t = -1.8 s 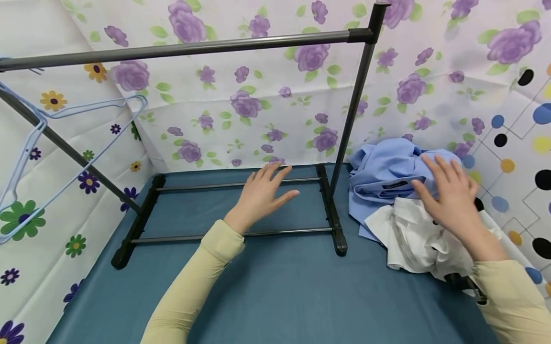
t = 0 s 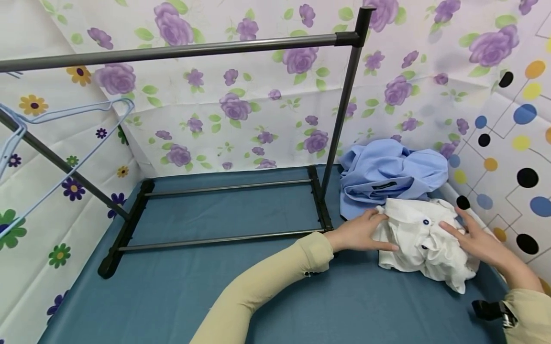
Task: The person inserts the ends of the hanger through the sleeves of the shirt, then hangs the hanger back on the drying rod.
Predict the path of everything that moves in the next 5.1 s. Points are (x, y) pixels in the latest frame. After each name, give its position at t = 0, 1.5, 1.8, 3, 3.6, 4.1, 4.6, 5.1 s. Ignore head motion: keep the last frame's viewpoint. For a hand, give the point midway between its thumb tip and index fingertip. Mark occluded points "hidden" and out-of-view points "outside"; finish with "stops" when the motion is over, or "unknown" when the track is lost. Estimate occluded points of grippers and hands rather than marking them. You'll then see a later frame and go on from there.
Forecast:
white button-up shirt: (424, 241) (387, 248) (365, 241) (296, 233) (292, 232) (290, 233) (288, 238) (289, 226)
left hand: (387, 229) (366, 216) (345, 211) (281, 222) (258, 209) (268, 229) (273, 233) (256, 218)
right hand: (443, 213) (386, 213) (363, 209) (298, 213) (313, 201) (304, 221) (300, 235) (310, 204)

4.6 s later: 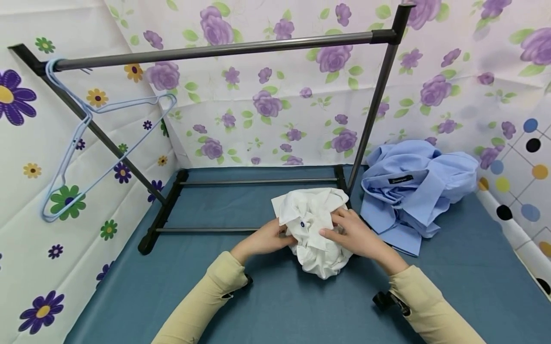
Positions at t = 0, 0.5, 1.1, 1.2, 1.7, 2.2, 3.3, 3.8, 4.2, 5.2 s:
white button-up shirt: (313, 231) (316, 220) (316, 201) (315, 192) (317, 166) (315, 204) (311, 237) (315, 240) (309, 246) (306, 218)
left hand: (298, 228) (282, 212) (258, 175) (257, 165) (245, 124) (250, 165) (259, 195) (290, 199) (297, 231) (275, 184)
right hand: (324, 231) (337, 201) (353, 167) (357, 157) (380, 111) (353, 157) (341, 192) (324, 204) (319, 229) (325, 170)

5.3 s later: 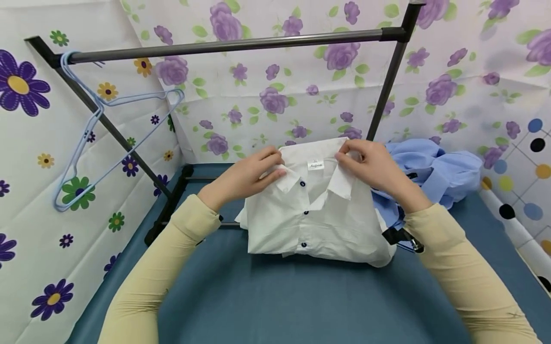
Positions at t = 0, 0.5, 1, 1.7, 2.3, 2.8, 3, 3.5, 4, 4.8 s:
white button-up shirt: (313, 207) (316, 202) (317, 207) (319, 211) (315, 210) (313, 203) (312, 202) (311, 216) (313, 220) (311, 221)
left hand: (280, 173) (285, 169) (290, 158) (279, 164) (272, 157) (264, 155) (261, 156) (266, 180) (268, 184) (115, 133)
right hand: (332, 158) (334, 152) (330, 160) (333, 169) (335, 162) (340, 156) (336, 152) (333, 171) (335, 179) (334, 181)

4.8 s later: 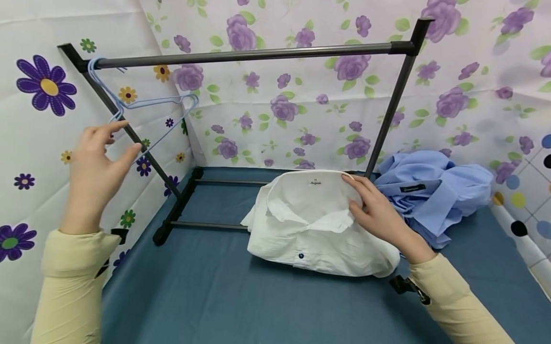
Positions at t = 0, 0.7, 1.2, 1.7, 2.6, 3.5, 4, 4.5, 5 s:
light blue wire hanger: (134, 130) (134, 131) (137, 128) (136, 127) (137, 128) (168, 126) (177, 124) (189, 124) (192, 119)
left hand: (134, 134) (110, 142) (114, 146) (107, 144) (103, 133) (129, 129) (140, 125) (151, 125) (156, 120)

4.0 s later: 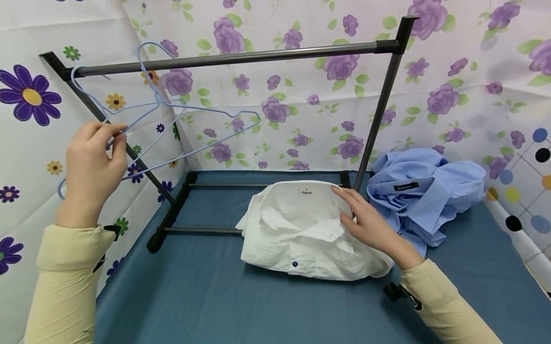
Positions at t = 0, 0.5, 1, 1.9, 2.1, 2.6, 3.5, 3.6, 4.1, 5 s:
white button-up shirt: (308, 231) (308, 231) (310, 232) (310, 231) (310, 231) (310, 230) (309, 229) (309, 229) (308, 230) (323, 223)
light blue wire hanger: (164, 129) (176, 129) (178, 124) (217, 159) (222, 161) (247, 176) (277, 188) (282, 188) (298, 191) (324, 193)
left hand: (125, 132) (137, 131) (141, 126) (173, 148) (181, 152) (206, 166) (236, 178) (241, 178) (259, 183) (288, 186)

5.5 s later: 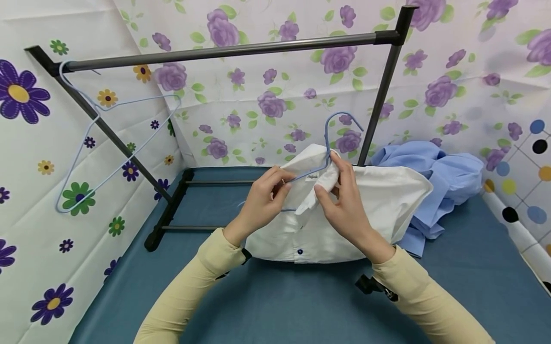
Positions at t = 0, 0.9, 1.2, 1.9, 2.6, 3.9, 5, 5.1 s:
white button-up shirt: (327, 216) (330, 215) (331, 213) (330, 219) (332, 212) (336, 223) (340, 220) (340, 219)
light blue wire hanger: (326, 185) (321, 183) (316, 183) (322, 192) (314, 189) (337, 201) (347, 201) (347, 200)
left hand: (290, 181) (285, 185) (280, 183) (285, 191) (281, 190) (301, 202) (276, 205) (276, 206)
right hand: (319, 169) (368, 154) (397, 153) (351, 179) (369, 169) (334, 184) (348, 187) (349, 187)

